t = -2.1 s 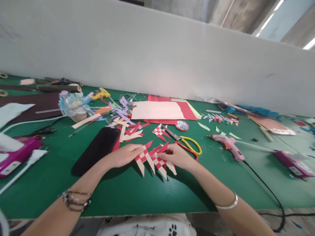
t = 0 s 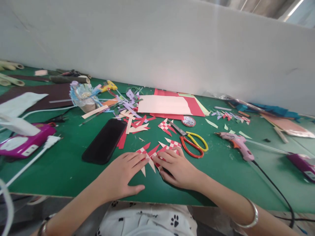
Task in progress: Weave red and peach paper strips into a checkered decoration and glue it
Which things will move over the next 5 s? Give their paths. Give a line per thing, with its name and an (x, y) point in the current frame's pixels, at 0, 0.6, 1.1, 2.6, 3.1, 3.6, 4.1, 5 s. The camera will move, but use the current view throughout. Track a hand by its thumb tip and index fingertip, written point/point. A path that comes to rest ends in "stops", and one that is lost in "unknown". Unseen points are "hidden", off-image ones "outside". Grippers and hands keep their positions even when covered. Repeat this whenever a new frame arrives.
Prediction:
joined red and peach woven paper fish: (150, 157) (150, 158) (149, 159) (150, 157) (150, 157) (150, 156) (149, 157) (159, 119)
single red and peach woven paper fish: (174, 146) (174, 146) (174, 146) (175, 148) (173, 146) (176, 143) (169, 146) (185, 139)
left hand: (143, 186)/(150, 161) (143, 191)/(152, 163) (139, 185)/(151, 163) (145, 157)/(144, 152) (147, 157)/(137, 162) (148, 156)/(136, 161) (145, 156)/(136, 162) (160, 122)/(154, 124)
right hand: (161, 170)/(152, 159) (162, 171)/(153, 161) (162, 170)/(154, 159) (173, 144)/(169, 141) (166, 153)/(163, 150) (173, 143)/(170, 140) (158, 159)/(163, 157) (175, 121)/(180, 132)

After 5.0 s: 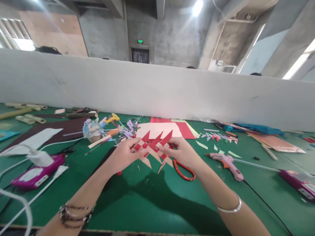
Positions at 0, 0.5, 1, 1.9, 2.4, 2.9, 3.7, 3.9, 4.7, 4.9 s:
joined red and peach woven paper fish: (149, 146) (157, 129) (157, 129) (158, 128) (159, 128) (159, 127) (156, 125) (154, 122) (159, 124) (160, 125)
left hand: (149, 148)/(147, 150) (157, 129)/(154, 133) (158, 132)/(154, 135) (160, 130)/(157, 128) (151, 120)/(155, 120) (159, 130)/(157, 130) (156, 124)/(152, 126) (155, 122)/(152, 122) (160, 125)/(156, 125) (160, 126)/(157, 126)
right hand: (159, 148)/(164, 155) (166, 129)/(167, 136) (165, 129)/(171, 137) (165, 130)/(164, 133) (172, 129)/(167, 133) (165, 134)/(162, 134) (170, 131)/(165, 129) (187, 123)/(188, 111) (168, 126)/(164, 123) (171, 126)/(167, 125)

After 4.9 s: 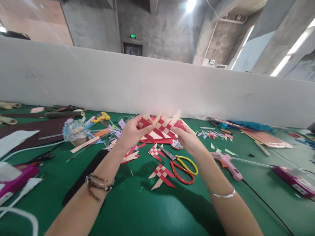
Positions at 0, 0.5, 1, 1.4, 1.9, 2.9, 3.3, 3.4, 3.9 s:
joined red and peach woven paper fish: (156, 125) (158, 126) (157, 127) (147, 120) (144, 118) (150, 123) (149, 122) (149, 122) (152, 123)
left hand: (156, 126)/(152, 126) (158, 129)/(155, 129) (158, 130)/(155, 130) (146, 122)/(143, 121) (142, 120)/(139, 119) (149, 123)/(146, 123) (148, 122)/(146, 122) (149, 123)/(146, 122) (151, 123)/(147, 123)
right hand: (169, 126)/(164, 124) (164, 128)/(162, 127) (164, 129)/(161, 129) (176, 126)/(175, 123) (175, 126)/(173, 125) (174, 125)/(173, 126) (173, 127)/(173, 126) (173, 127)/(173, 126) (177, 120)/(171, 126)

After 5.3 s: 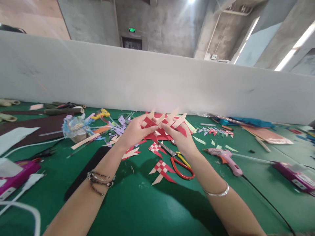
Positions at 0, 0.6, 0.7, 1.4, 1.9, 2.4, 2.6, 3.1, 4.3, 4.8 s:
joined red and peach woven paper fish: (158, 123) (158, 123) (159, 123) (156, 123) (158, 127) (160, 133) (160, 131) (154, 122) (153, 131) (156, 132)
left hand: (159, 126)/(157, 124) (159, 126)/(156, 125) (159, 126)/(156, 126) (157, 125)/(154, 123) (156, 128)/(154, 121) (151, 128)/(154, 138) (156, 129)/(152, 139) (153, 121)/(149, 127) (156, 131)/(149, 137) (156, 131)/(147, 139)
right hand: (164, 123)/(160, 124) (164, 125)/(158, 123) (164, 126)/(158, 123) (160, 128)/(155, 125) (163, 127)/(159, 129) (161, 133)/(159, 140) (161, 132)/(159, 138) (172, 125)/(165, 117) (156, 132)/(155, 136) (158, 131)/(157, 137)

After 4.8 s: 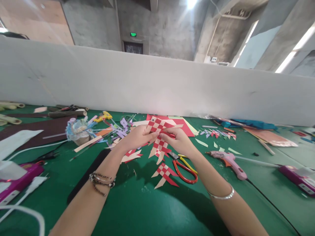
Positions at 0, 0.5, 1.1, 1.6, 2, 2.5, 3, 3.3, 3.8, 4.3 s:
left hand: (159, 134)/(150, 141) (161, 132)/(149, 141) (159, 133)/(147, 143) (160, 134)/(148, 143) (158, 134)/(146, 140) (158, 134)/(147, 140) (162, 136)/(154, 142) (162, 135)/(156, 139) stops
right hand: (160, 134)/(160, 139) (164, 132)/(164, 142) (162, 134)/(163, 142) (160, 134)/(160, 138) (162, 133)/(159, 139) (164, 138)/(160, 137) (167, 134)/(169, 127) (165, 133)/(163, 130) (166, 130)/(165, 134) (167, 130)/(166, 132)

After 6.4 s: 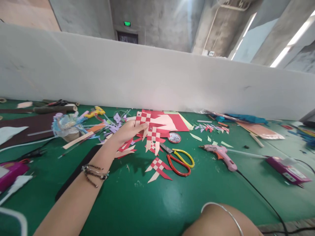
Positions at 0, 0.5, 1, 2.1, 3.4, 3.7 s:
joined red and peach woven paper fish: (149, 126) (149, 126) (148, 128) (147, 152) (150, 147) (150, 144)
left hand: (149, 126)/(144, 139) (149, 121)/(148, 133) (145, 121)/(139, 136) (148, 154)/(144, 158) (142, 146)/(143, 155) (153, 155)/(150, 161)

